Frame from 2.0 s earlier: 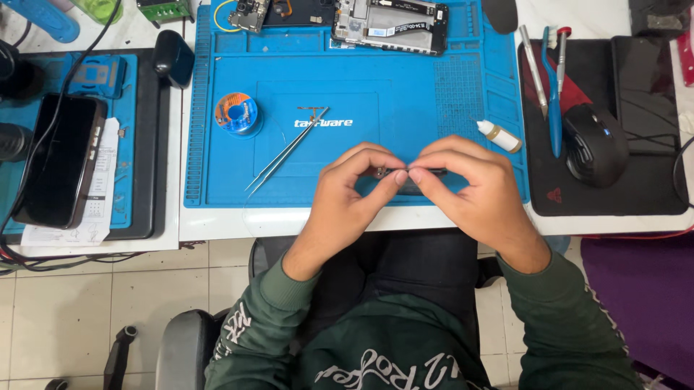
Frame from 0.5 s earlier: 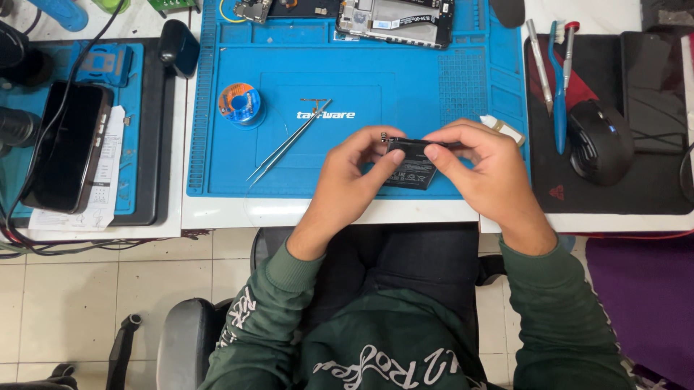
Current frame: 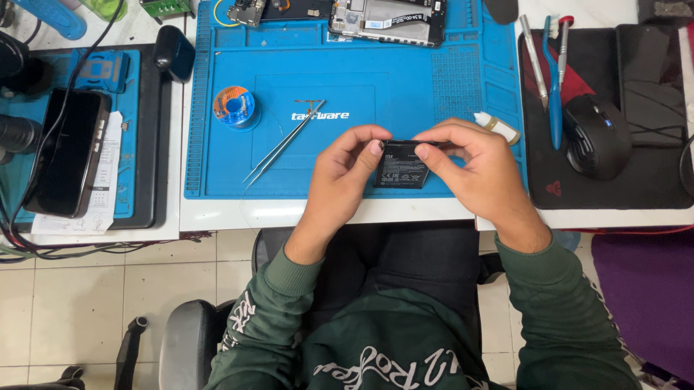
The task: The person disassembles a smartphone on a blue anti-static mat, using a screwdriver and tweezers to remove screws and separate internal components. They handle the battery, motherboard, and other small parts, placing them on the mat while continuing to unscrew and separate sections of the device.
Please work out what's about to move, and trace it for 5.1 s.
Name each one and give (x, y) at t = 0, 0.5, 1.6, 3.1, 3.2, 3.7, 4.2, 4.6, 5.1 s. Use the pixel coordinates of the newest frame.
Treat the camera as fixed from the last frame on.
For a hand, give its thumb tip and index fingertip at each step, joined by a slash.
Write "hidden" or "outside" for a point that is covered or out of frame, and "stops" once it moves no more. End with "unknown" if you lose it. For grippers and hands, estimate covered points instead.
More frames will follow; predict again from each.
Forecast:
black phone battery: (402, 165) (404, 166) (407, 168) (492, 72) stops
opened smartphone frame: (388, 19) (388, 19) (388, 19) (370, 25) (363, 54) (335, 147) (363, 219) (318, 187) (330, 167)
metal tweezers: (285, 143) (285, 143) (285, 143) (212, 102) (206, 119) stops
small orange flex cable: (310, 104) (310, 104) (310, 104) (310, 104) (310, 104) (310, 104) (310, 104) (315, 95) (358, 53)
left hand: (380, 145)/(388, 136) (389, 144)/(390, 139) (388, 159)/(390, 145) (204, 114)/(198, 94) (227, 121)/(217, 98) (331, 168)/(317, 110) (353, 210)/(370, 181) (315, 191)/(297, 130) (319, 175)/(303, 119)
right hand: (420, 152)/(416, 140) (419, 153)/(415, 143) (422, 171)/(423, 144) (394, 70)/outside (384, 106)/(392, 5) (367, 184)/(383, 98) (315, 97)/(304, 84) (325, 94)/(309, 69) (384, 40)/(373, 21)

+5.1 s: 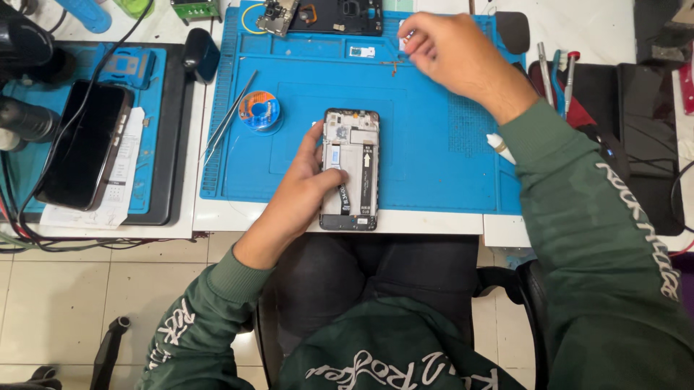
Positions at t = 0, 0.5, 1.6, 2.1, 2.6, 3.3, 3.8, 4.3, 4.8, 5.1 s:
opened smartphone frame: (350, 170) (361, 131) (376, 146) (398, 141) stops
small white dropper bottle: (500, 146) (500, 146) (470, 88) hidden hidden outside stops
red-capped precision screwdriver: (569, 82) (569, 82) (569, 82) (569, 82) (569, 82) (569, 82) (560, 82) (465, 105) (441, 126) (444, 148)
left hand: (342, 177)/(327, 121) (346, 180)/(329, 99) (365, 176)/(350, 118) (360, 175)/(347, 118) (363, 173)/(368, 141) (383, 206)/(372, 126) (398, 201)/(384, 126) (392, 132)/(410, 121) (380, 119)/(402, 105) (295, 51)/(306, 38)
right hand: (414, 53)/(407, 34) (505, 262)/(491, 243) (473, 102)/(479, 78) unknown

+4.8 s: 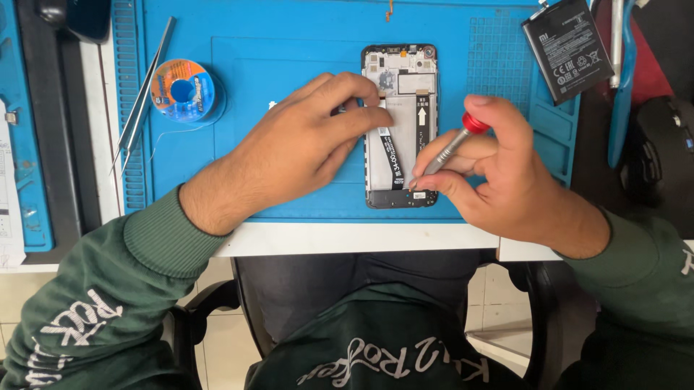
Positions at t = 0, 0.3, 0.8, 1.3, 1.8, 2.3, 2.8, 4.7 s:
blue solder wire spool: (183, 91) (183, 91) (183, 91) (220, 85) (375, 97) (361, 128) (412, 97) hidden
red-capped precision screwdriver: (445, 155) (447, 191) (428, 227) (509, 114) (432, 175) (483, 167) (486, 145) (437, 181)
left hand: (358, 136)/(388, 123) (210, 48)/(221, 28) (112, 64)/(111, 25) (232, 153)/(186, 101) (396, 202)/(348, 165) (349, 260)/(328, 144) (419, 193)/(365, 137) unknown
right hand: (425, 174)/(464, 106) (421, 204)/(433, 170) (426, 212)/(439, 204) (495, 101)/(512, 26) (410, 200)/(380, 94) (465, 174)/(437, 178) (446, 147)/(438, 138) (426, 200)/(459, 106)

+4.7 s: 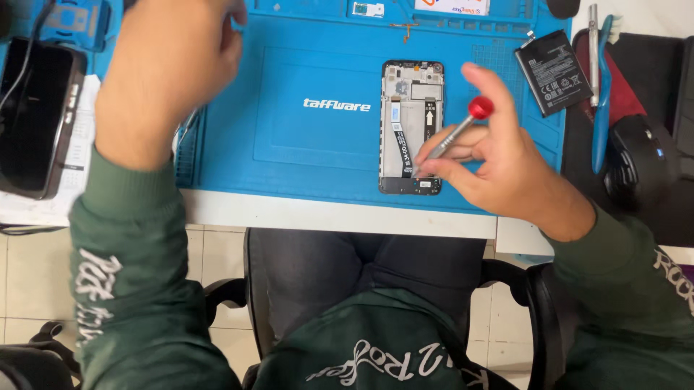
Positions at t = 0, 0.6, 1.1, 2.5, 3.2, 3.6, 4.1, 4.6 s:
metal tweezers: (189, 119) (242, 59) (299, 33) (349, 64) (395, 173) stops
red-capped precision screwdriver: (448, 140) (445, 151) (434, 176) (436, 171) (443, 170) (436, 171) (434, 171) (439, 166)
right hand: (437, 166)/(468, 77) (437, 173)/(456, 111) (433, 184)/(434, 169) (442, 174)/(444, 156) (443, 182)/(450, 162) (447, 174)/(446, 163) (439, 193)/(441, 169) (432, 179)/(443, 137)

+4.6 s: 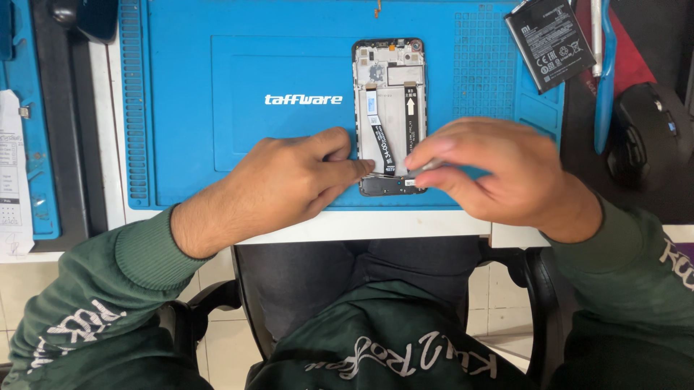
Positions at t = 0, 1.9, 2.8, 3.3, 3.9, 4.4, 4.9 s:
metal tweezers: (377, 174) hidden (398, 181) (398, 180) (370, 179) (373, 177) hidden
red-capped precision screwdriver: (427, 167) (451, 167) (442, 179) (443, 177) (435, 179) (429, 177) (432, 173)
right hand: (420, 178)/(429, 136) (458, 177)/(453, 159) (454, 190)/(456, 174) (455, 191)/(454, 171) (448, 200)/(443, 188) (436, 181)/(432, 168) (439, 173)/(439, 160)

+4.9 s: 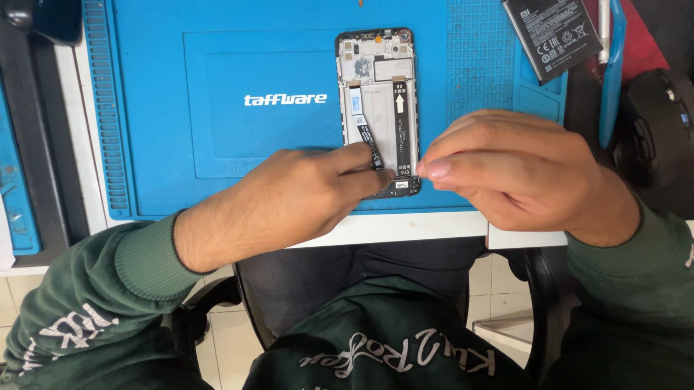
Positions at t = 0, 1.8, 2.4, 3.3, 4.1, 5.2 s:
metal tweezers: hidden hidden (367, 183) (371, 185) (394, 187) (304, 37)
red-capped precision screwdriver: (425, 177) hidden (430, 201) (434, 202) (422, 188) (411, 190)
right hand: (433, 174)/(432, 164) (460, 210)/(452, 210) (451, 235)/(443, 228) (463, 249)/(450, 244) (433, 201)/(426, 168) (399, 206)/(410, 166)

